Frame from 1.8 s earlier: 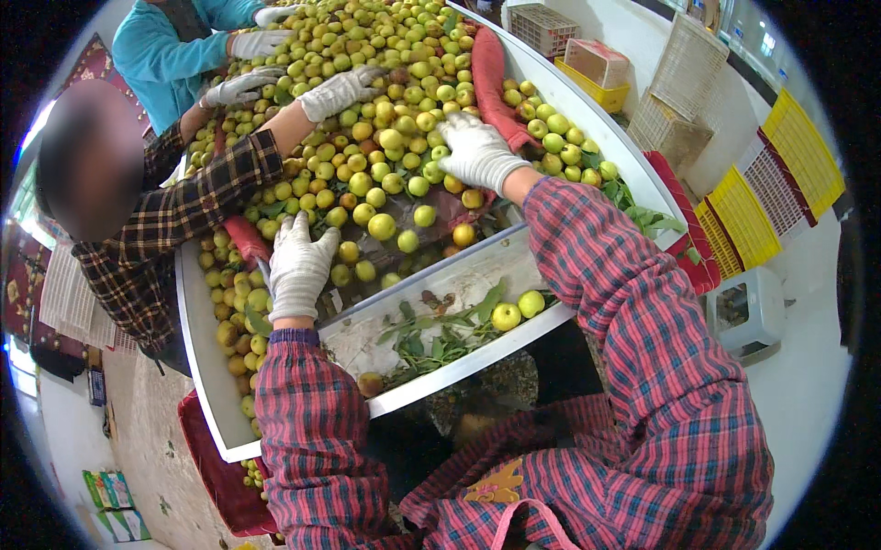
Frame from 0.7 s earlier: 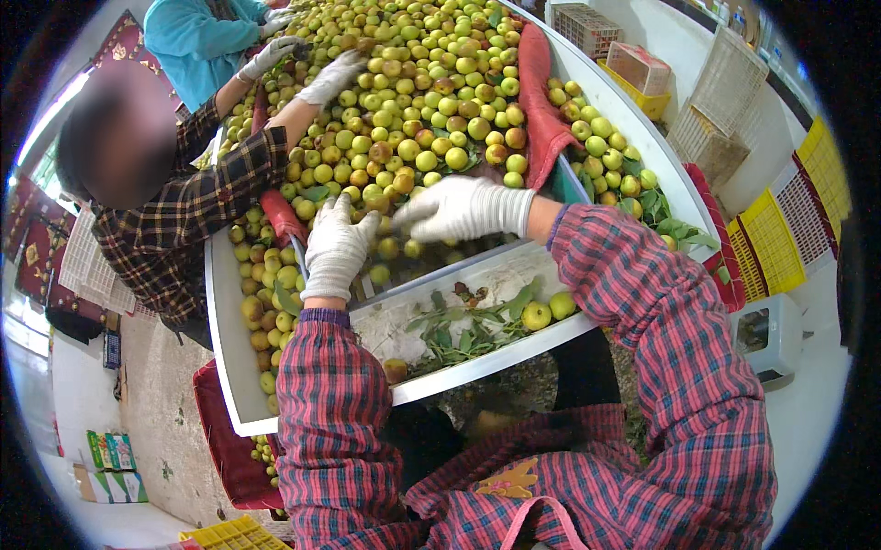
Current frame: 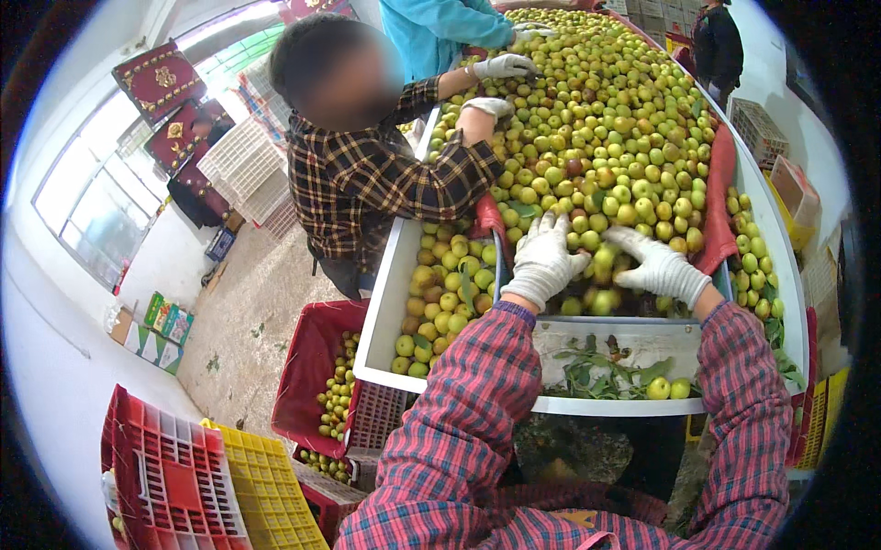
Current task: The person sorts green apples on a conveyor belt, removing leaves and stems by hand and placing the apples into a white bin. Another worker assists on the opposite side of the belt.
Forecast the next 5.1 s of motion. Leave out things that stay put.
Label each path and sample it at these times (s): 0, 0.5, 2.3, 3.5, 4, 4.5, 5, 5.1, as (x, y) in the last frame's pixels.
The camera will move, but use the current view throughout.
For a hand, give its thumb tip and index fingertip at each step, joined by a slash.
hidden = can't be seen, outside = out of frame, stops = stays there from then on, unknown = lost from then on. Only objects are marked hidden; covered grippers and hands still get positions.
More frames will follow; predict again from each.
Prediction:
pile of green apples: (606, 151) (598, 158) (615, 136) (628, 194) (628, 192) (620, 186) (616, 170) (605, 173)
left hand: (588, 257)/(559, 216) (615, 273)/(602, 267) (604, 281)/(598, 265) (575, 231)/(563, 220) (560, 261)/(542, 222) (602, 261)/(594, 248) (566, 261)/(554, 229) (577, 274)/(570, 248)
right hand: (621, 278)/(611, 233) (644, 254)/(649, 218) (662, 150)/(680, 134) (651, 245)/(659, 214) (611, 273)/(596, 242) (627, 263)/(620, 222) (647, 218)/(644, 203) (651, 230)/(653, 220)

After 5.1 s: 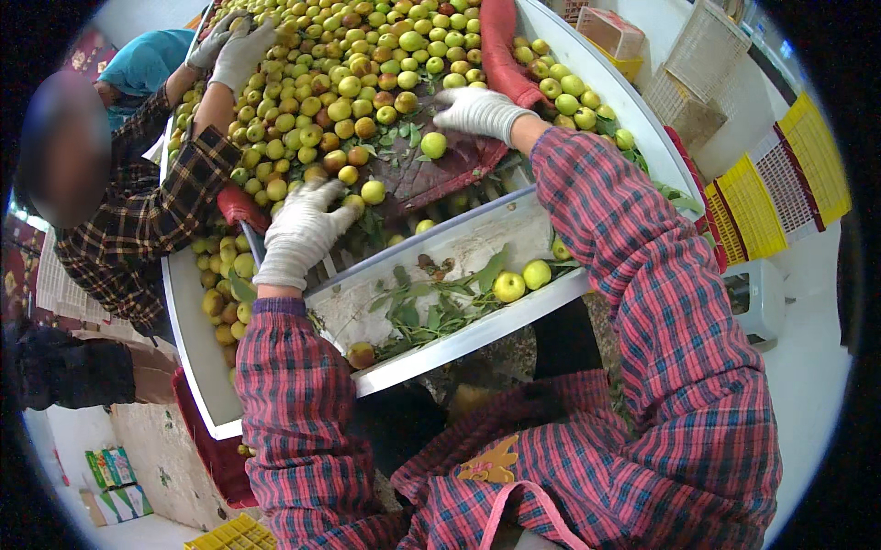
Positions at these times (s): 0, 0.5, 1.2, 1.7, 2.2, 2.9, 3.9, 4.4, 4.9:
pile of green apples: (351, 82) (339, 50) (326, 57) (331, 72) (362, 85) (381, 80) (371, 83) (366, 72) (363, 67)
left hand: (358, 206)/(342, 182) (336, 185)/(316, 162) (337, 193)/(297, 166) (345, 177)/(311, 170) (330, 155)/(320, 158) (350, 181)/(338, 173) (345, 178)/(321, 154) (372, 213)/(354, 176) (353, 200)/(326, 169)
right hand: (433, 116)/(434, 105) (373, 150)/(364, 139) (303, 112)/(309, 84) (395, 129)/(386, 114) (382, 207)/(370, 162) (418, 159)/(410, 118) (391, 191)/(374, 148) (429, 119)/(437, 95) (376, 162)/(371, 152)

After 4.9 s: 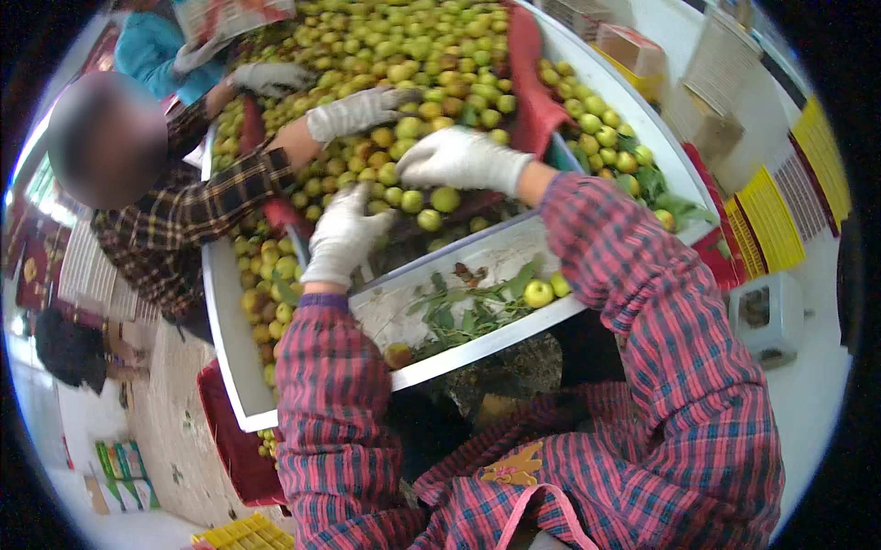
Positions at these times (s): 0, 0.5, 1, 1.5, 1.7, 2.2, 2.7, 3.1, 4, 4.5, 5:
pile of green apples: (399, 89) (374, 101) (391, 105) (390, 127) (406, 84) (397, 103) (397, 91) (394, 106) (375, 96) (367, 74) (371, 82)
left hand: (391, 214)/(364, 184) (403, 196)/(373, 168) (418, 218)/(396, 199) (385, 194)/(357, 171) (384, 205)/(351, 175) (385, 191)/(373, 184) (383, 220)/(357, 185) (406, 196)/(396, 184) (403, 203)/(395, 200) (386, 207)/(343, 173) (372, 200)/(319, 178)
right hand: (413, 178)/(407, 169) (451, 175)/(439, 136) (475, 108)/(480, 88) (434, 206)/(419, 168) (419, 224)/(404, 202) (452, 156)/(450, 115) (418, 166)/(409, 148) (451, 172)/(444, 147) (424, 222)/(407, 192) (415, 75)/(434, 56) (345, 187)/(340, 162)

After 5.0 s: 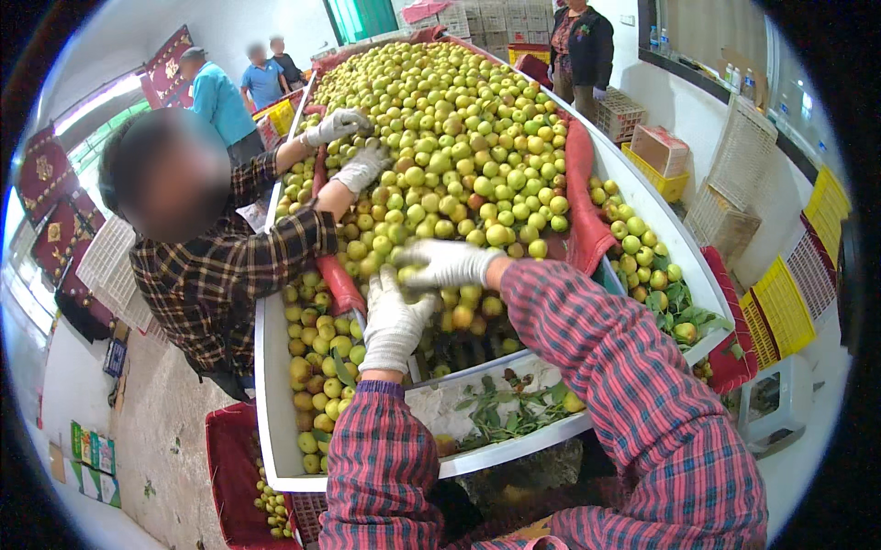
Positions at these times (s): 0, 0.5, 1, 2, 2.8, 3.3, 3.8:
pile of green apples: (440, 186) (446, 185) (462, 202) (475, 221) (492, 206) (480, 228) (464, 233)
yellow-green apple: hidden hidden hidden hidden (470, 253) (437, 261) (253, 515)
left hand: (430, 300)/(380, 268) (445, 313)/(413, 290) (429, 300)/(401, 278) (453, 345)/(436, 320) (464, 271)/(447, 244) (447, 279)/(428, 247) (254, 509)/(253, 510)
right hand: (405, 282)/(399, 256) (505, 236)/(516, 220) (473, 302)/(459, 263) (507, 320)/(496, 277) (508, 298)/(498, 260) (523, 280)/(518, 250) (533, 276)/(526, 252)

